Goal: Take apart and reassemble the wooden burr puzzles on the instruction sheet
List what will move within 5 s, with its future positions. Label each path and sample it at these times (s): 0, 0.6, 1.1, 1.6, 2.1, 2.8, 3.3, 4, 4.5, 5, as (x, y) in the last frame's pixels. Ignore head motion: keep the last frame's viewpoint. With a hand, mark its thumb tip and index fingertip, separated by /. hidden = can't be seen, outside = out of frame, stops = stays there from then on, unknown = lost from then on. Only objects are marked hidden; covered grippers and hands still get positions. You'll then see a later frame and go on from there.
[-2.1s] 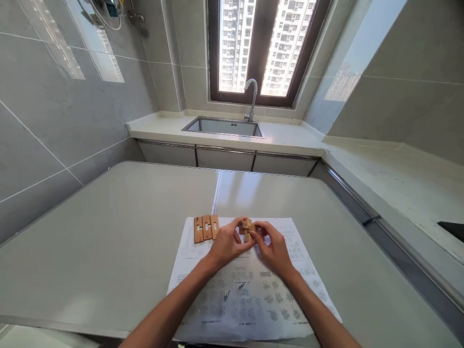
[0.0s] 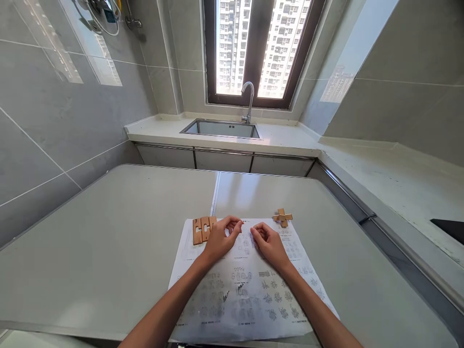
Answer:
flat C-notched wooden piece: (197, 231) hidden hidden (207, 235) (207, 236) (212, 228) (225, 223) (237, 230) (236, 235) (237, 235)
flat C-notched wooden piece: (205, 229) (207, 233) (207, 229) (217, 237) (228, 235) (228, 235) (228, 235) hidden hidden hidden
flat slotted wooden piece: (213, 223) (214, 231) (215, 228) (226, 236) (235, 240) (240, 244) (248, 222) (246, 224) (242, 226) (242, 225)
left hand: (242, 223)/(242, 228) (223, 245)/(222, 215) (218, 242)/(216, 213) (219, 258)/(219, 220) (225, 256)/(225, 223) (216, 230)/(206, 232) (227, 226)/(228, 231) (236, 239)/(242, 242) (238, 242)/(239, 249) (238, 244)/(235, 250)
right hand: (251, 229)/(253, 236) (250, 229)/(254, 238) (250, 229)/(253, 238) (249, 231)/(252, 239) (244, 244)/(243, 236) (239, 247)/(243, 247) (255, 226)/(249, 230) (250, 233)/(242, 222) stops

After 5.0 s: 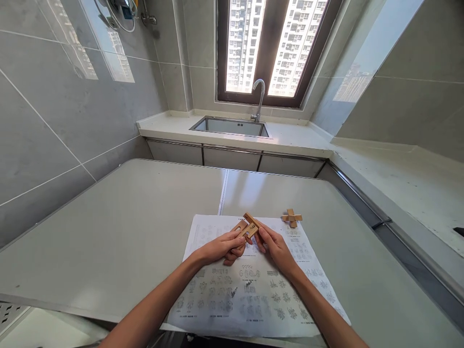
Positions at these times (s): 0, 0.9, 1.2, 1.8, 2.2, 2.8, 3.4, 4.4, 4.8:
flat C-notched wooden piece: (247, 230) (244, 231) (246, 229) (249, 228) (245, 222) (238, 213) (229, 207) (235, 209) (243, 216)
flat C-notched wooden piece: hidden hidden hidden hidden hidden hidden hidden (258, 214) (251, 229)
flat slotted wooden piece: (252, 221) (251, 227) (256, 223) (246, 231) (243, 225) (235, 217) (228, 211) (233, 216) (236, 222)
left hand: (248, 239)/(244, 246) (247, 240)/(246, 247) (247, 235)/(247, 242) (245, 234)/(255, 230) (244, 229)/(246, 238) (238, 222)/(241, 228) (232, 216)/(235, 220) (236, 220)/(243, 223) (241, 228)/(249, 234)
right hand: (261, 228)/(249, 220) (256, 238)/(250, 221) (259, 232)/(255, 217) (249, 240)/(243, 222) (253, 238)/(245, 225) (251, 238)/(248, 222) (243, 247)/(235, 226) (266, 221)/(257, 222) (260, 229)/(250, 225)

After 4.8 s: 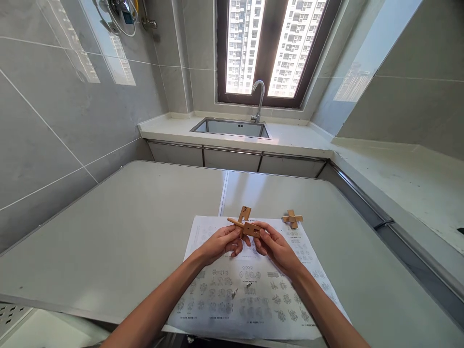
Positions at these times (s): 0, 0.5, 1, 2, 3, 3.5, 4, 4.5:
flat C-notched wooden piece: (244, 217) (246, 223) (248, 225) (250, 231) (273, 214) (279, 211) stops
flat C-notched wooden piece: (252, 230) (245, 231) (246, 235) (243, 241) (281, 218) (285, 214) stops
flat slotted wooden piece: (236, 223) (236, 229) (240, 234) (253, 246) (271, 219) (273, 216) stops
left hand: (241, 229)/(249, 235) (245, 240)/(249, 248) (247, 246)/(245, 257) (249, 252)/(246, 263) (246, 238)/(247, 243) (243, 233)/(244, 236) (238, 228)/(240, 230) (238, 226)/(239, 228)
right hand: (260, 230)/(250, 226) (256, 233)/(250, 235) (257, 238)/(255, 245) (256, 242)/(254, 251) (274, 221)/(273, 218) (260, 230)/(259, 231) stops

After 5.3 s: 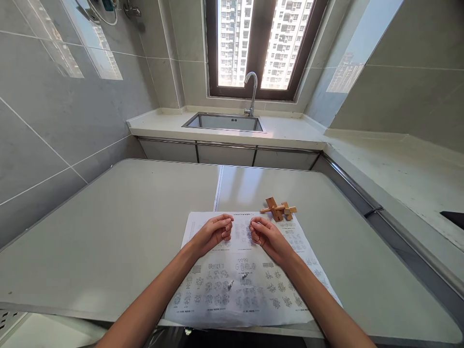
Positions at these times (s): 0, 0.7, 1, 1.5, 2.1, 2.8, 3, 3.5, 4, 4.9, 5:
right hand: (253, 223)/(253, 224) (253, 222)/(254, 223) (253, 221)/(254, 224) (251, 221)/(251, 223) (265, 208)/(262, 221) (292, 207)/(289, 218) (291, 208)/(287, 214) (291, 209)/(286, 213) (292, 210)/(286, 206) (289, 208)/(290, 209) (288, 208)/(291, 211)

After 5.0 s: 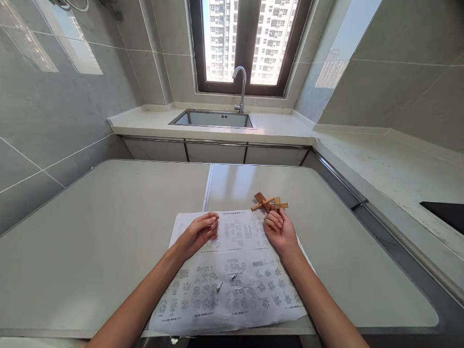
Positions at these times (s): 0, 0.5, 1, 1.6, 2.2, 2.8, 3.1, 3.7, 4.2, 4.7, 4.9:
chunky wooden burr puzzle: (279, 206) (279, 206) (279, 205) (246, 212) (222, 233) (222, 239) (223, 231) stops
left hand: (216, 219)/(218, 220) (217, 220)/(218, 221) (217, 220)/(218, 221) (219, 222)/(222, 220) (226, 253)/(235, 220) (226, 263)/(238, 232) (235, 247)/(235, 222) (232, 240)/(232, 219) (232, 241)/(232, 220) (234, 241)/(231, 219) (235, 244)/(232, 221)
right hand: (277, 207)/(280, 209) (277, 207)/(279, 209) (277, 205)/(277, 209) (245, 225)/(247, 231) (228, 245)/(236, 252) (225, 248)/(228, 259) (228, 236)/(233, 239) (230, 235)/(228, 235) stops

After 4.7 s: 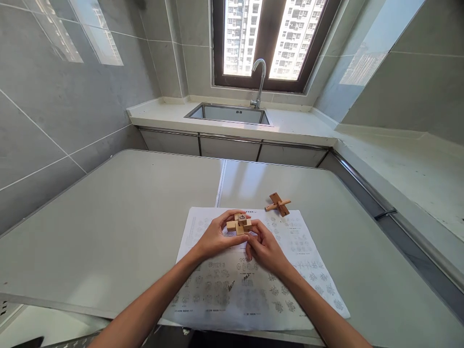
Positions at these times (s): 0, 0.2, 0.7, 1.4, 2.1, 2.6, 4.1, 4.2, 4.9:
chunky wooden burr puzzle: (240, 224) (241, 225) (239, 227) (245, 220) (248, 217) (246, 218) hidden hidden hidden
notched wooden burr block: hidden hidden hidden hidden hidden hidden (222, 211) (219, 208) (212, 208)
left hand: (250, 238)/(247, 215) (251, 241)/(247, 218) (250, 242)/(247, 220) (237, 231)/(233, 213) (245, 232)/(242, 225) (241, 226)/(243, 224) (220, 215)/(224, 215) (222, 216)/(223, 212) (209, 215)/(212, 205)
right hand: (246, 231)/(244, 232) (247, 231)/(245, 231) (247, 229)/(244, 225) (251, 225)/(249, 223) (254, 222)/(251, 220) (253, 223)/(249, 221) (256, 222)/(255, 226) (257, 220)/(256, 223) (251, 226)/(254, 229)

